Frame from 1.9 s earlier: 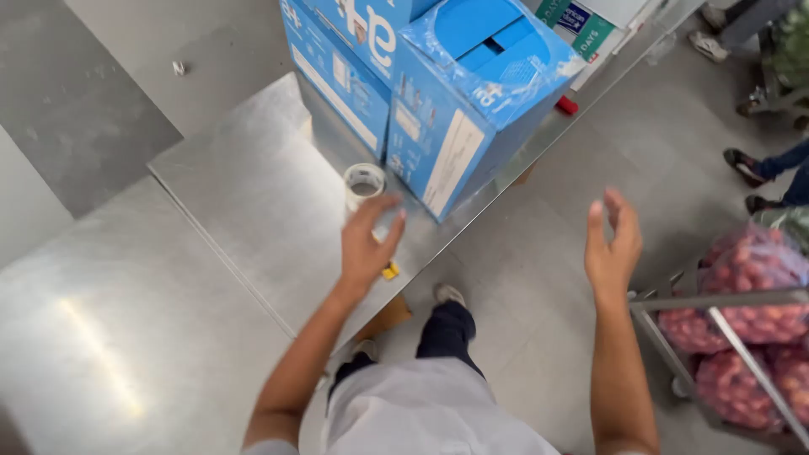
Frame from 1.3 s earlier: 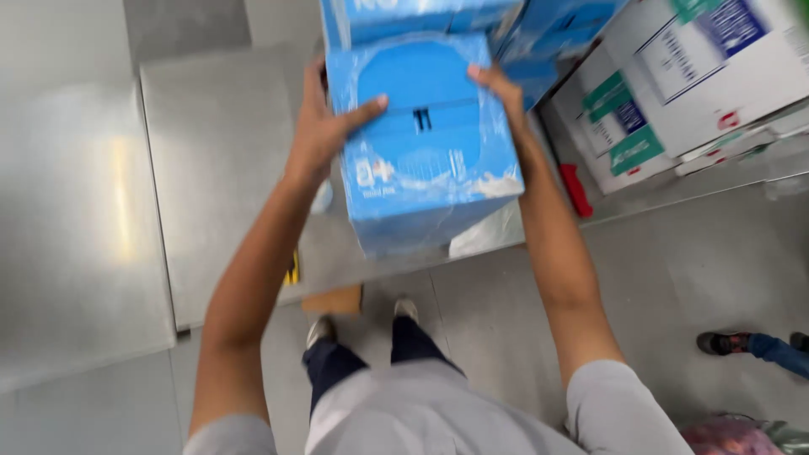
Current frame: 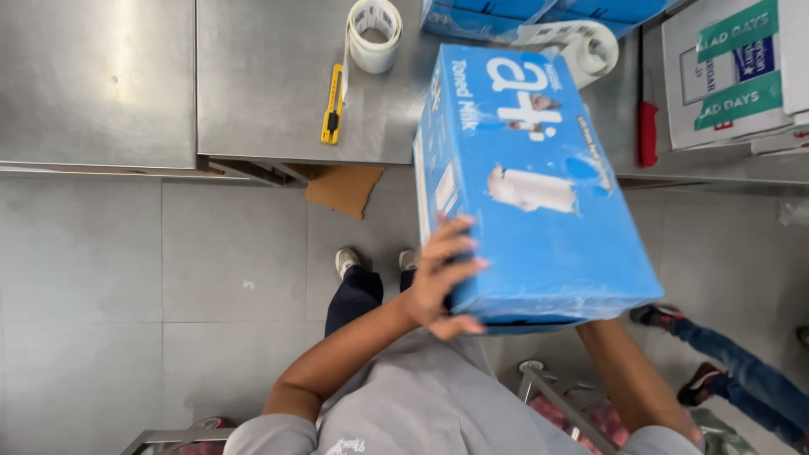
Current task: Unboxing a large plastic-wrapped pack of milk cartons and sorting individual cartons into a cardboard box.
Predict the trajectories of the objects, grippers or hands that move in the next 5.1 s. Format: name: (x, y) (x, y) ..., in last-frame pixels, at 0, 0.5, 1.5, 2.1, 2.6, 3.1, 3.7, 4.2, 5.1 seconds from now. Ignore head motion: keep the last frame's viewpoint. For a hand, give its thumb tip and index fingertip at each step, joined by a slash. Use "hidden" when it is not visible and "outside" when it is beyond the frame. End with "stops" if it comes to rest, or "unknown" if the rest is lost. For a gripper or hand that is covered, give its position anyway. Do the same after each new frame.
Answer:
blue Nestle a+ milk box: (531, 190) (468, 202) (475, 212) (456, 219) (443, 197) (448, 230) (448, 230) (448, 230) (450, 247)
yellow utility knife: (332, 104) (332, 104) (332, 104) (332, 104) (332, 104) (332, 104) (804, 286) (732, 282) (548, 187)
clear plastic wrap: (531, 190) (468, 202) (475, 212) (456, 219) (443, 197) (448, 230) (448, 230) (448, 230) (450, 247)
left hand: (483, 323)/(479, 253) (377, 199)/(397, 203) (381, 200)/(407, 215) (374, 197)/(378, 203) (342, 187)/(321, 183) (384, 391)/(390, 360) (786, 342)/(773, 344) (659, 361)/(653, 346) (499, 399)/(500, 387)
right hand: (538, 218)/(525, 200) (553, 247)/(546, 228) (517, 268)/(525, 241) (470, 224)/(495, 195) (485, 188)/(501, 181) (658, 334)/(642, 285) (782, 304)/outside (746, 290)/(738, 293) (590, 253)/(561, 236)

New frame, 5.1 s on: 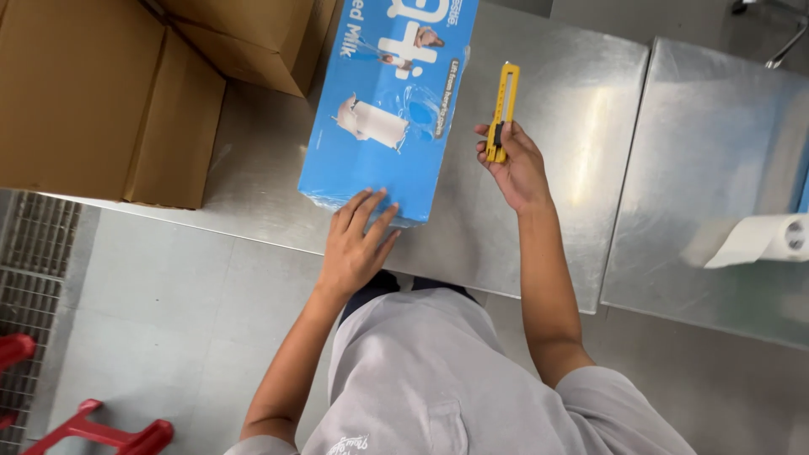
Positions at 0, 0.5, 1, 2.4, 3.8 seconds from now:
blue Nestle a+ milk box: (389, 101) (388, 97) (387, 97) (386, 115) (382, 124)
yellow utility knife: (503, 111) (503, 50) (498, 29) (464, 211) (451, 201)
clear plastic wrap: (389, 101) (388, 97) (387, 97) (386, 115) (382, 124)
left hand: (395, 231)/(395, 206) (405, 220)/(402, 195) (398, 218)/(400, 192) (390, 225)/(398, 202) (354, 276)/(353, 264)
right hand: (510, 122)/(491, 115) (518, 55)/(498, 69) (513, 33)/(494, 51) (480, 218)/(462, 229) (462, 212)/(446, 214)

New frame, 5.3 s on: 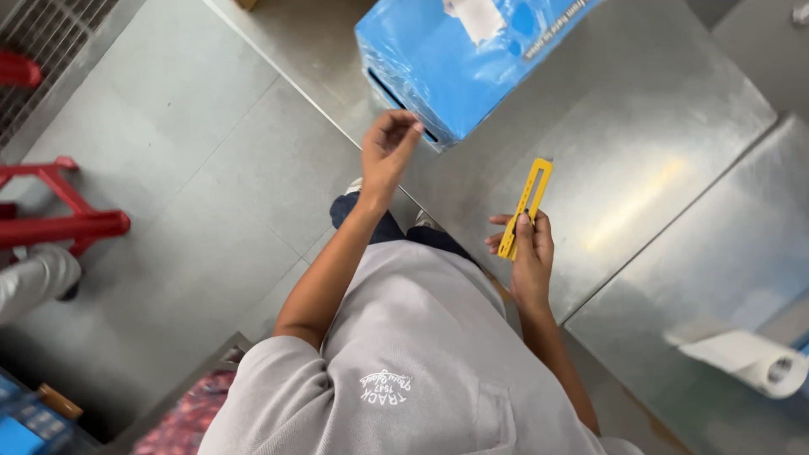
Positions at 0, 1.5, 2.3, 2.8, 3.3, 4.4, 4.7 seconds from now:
blue Nestle a+ milk box: (465, 53) (465, 53) (465, 53) (465, 53) (465, 53) (465, 53) (437, 68)
yellow utility knife: (526, 209) (379, 132) (380, 128) (355, 110) (291, 64) (421, 225) (424, 191)
clear plastic wrap: (465, 53) (465, 53) (465, 53) (465, 53) (465, 53) (465, 53) (428, 82)
left hand: (419, 126)/(416, 122) (334, 36)/(335, 38) (319, 34)/(321, 39) (317, 39)/(318, 44) outside (430, 131)/(431, 141) (426, 128)/(425, 140)
right hand: (527, 215)/(515, 208) (372, 132)/(377, 129) (376, 129)/(386, 123) (351, 109)/(360, 103) (283, 62)/(294, 61) (408, 233)/(419, 223) (406, 206)/(417, 195)

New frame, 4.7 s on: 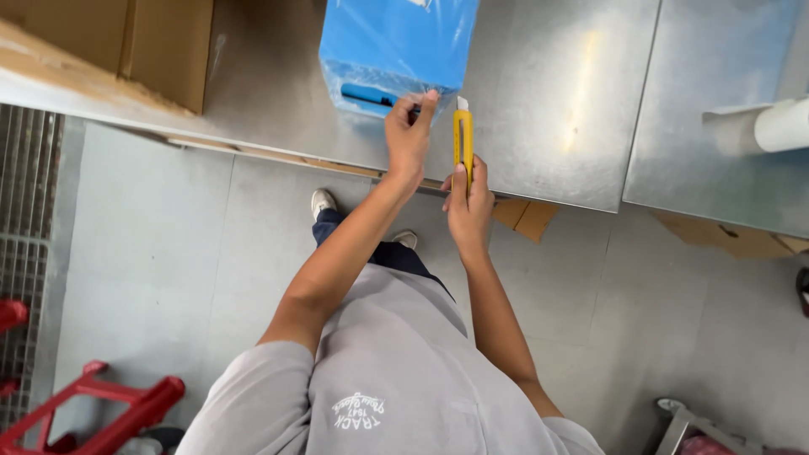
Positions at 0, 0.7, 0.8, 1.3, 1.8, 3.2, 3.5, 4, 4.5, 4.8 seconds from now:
blue Nestle a+ milk box: (398, 48) (411, 38) (412, 38) (414, 29) (416, 34) outside outside outside outside (451, 21)
yellow utility knife: (464, 145) (451, 139) (441, 142) (473, 149) (463, 142) (539, 171) (554, 80) outside (571, 68) (590, 95)
clear plastic wrap: (398, 63) (410, 57) (410, 58) (411, 51) (413, 56) outside outside outside outside (468, 12)
left hand: (433, 93)/(435, 105) (435, 98)/(435, 97) (436, 97)/(436, 101) (443, 87)/(437, 107) (441, 86)/(432, 111) outside (408, 23)/(385, 2) (486, 73)/(479, 53) (317, 51)/(281, 50) (473, 87)/(460, 73)
right hand: (459, 167)/(458, 155) (436, 166)/(451, 149) (424, 170)/(440, 152) (463, 173)/(464, 162) (452, 165)/(454, 151) (529, 182)/(527, 180) (564, 86)/(543, 86) outside (595, 63)/(569, 57) (600, 102)/(584, 99)

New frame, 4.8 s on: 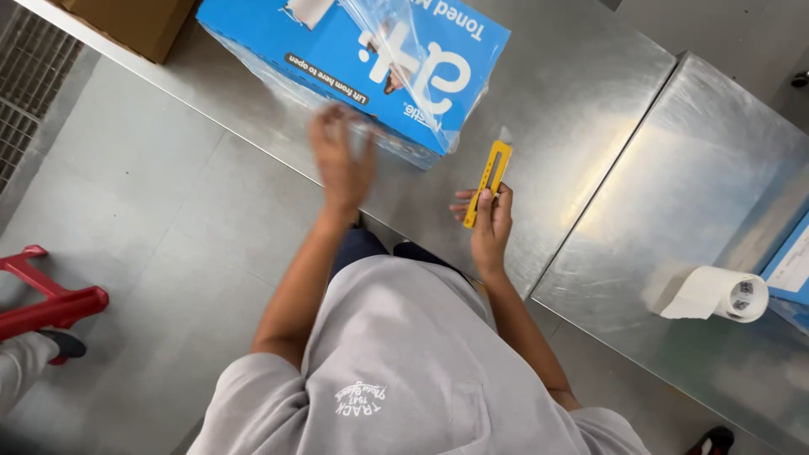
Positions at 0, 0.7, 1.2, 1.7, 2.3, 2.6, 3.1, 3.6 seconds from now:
blue Nestle a+ milk box: (360, 66) (409, 97) (419, 107) (426, 118) (445, 136) stops
yellow utility knife: (488, 183) (480, 194) (470, 192) (467, 191) (464, 188) (460, 188) (450, 199) (488, 195)
clear plastic wrap: (379, 63) (404, 107) (406, 110) (404, 111) (400, 125) (397, 126) (385, 158) (383, 121)
left hand: (371, 133)/(356, 115) (436, 165)/(430, 159) (437, 167)/(433, 162) (437, 165)/(435, 165) (430, 177)/(429, 177) (430, 180)/(427, 179) (402, 213)/(397, 214) (420, 171)/(417, 161)
right hand: (491, 193)/(485, 184) (480, 212)/(481, 199) (471, 211)/(479, 191) (468, 210)/(477, 192) (461, 204)/(474, 186) (458, 205)/(471, 188) (454, 214)/(463, 201) (487, 208)/(484, 204)

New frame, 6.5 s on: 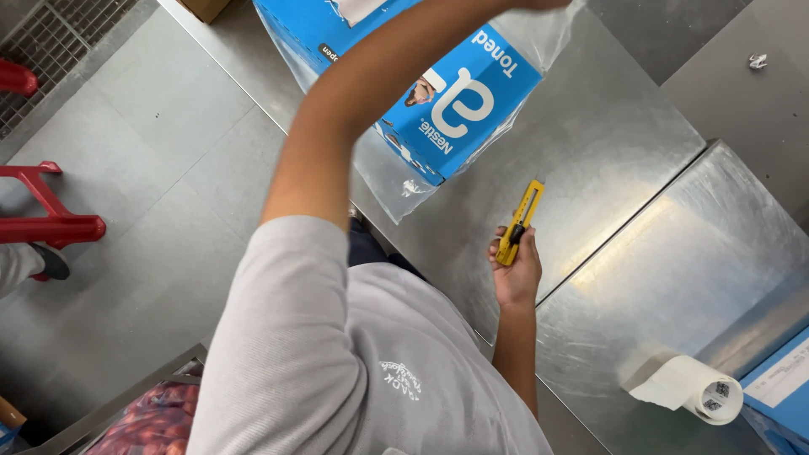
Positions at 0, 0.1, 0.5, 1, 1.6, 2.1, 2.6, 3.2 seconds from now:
blue Nestle a+ milk box: (411, 78) (411, 78) (409, 76) (404, 73) (366, 33) (382, 39) (377, 43) (395, 57)
yellow utility knife: (520, 222) (525, 226) (524, 220) (505, 229) (472, 229) (414, 239) (410, 233) (408, 225)
right hand: (535, 230)/(515, 214) (539, 234)/(519, 216) (539, 228)/(523, 218) (517, 237)/(501, 221) (487, 237)/(457, 240) (403, 247)/(415, 247) (400, 238)/(415, 241) (398, 231)/(417, 234)

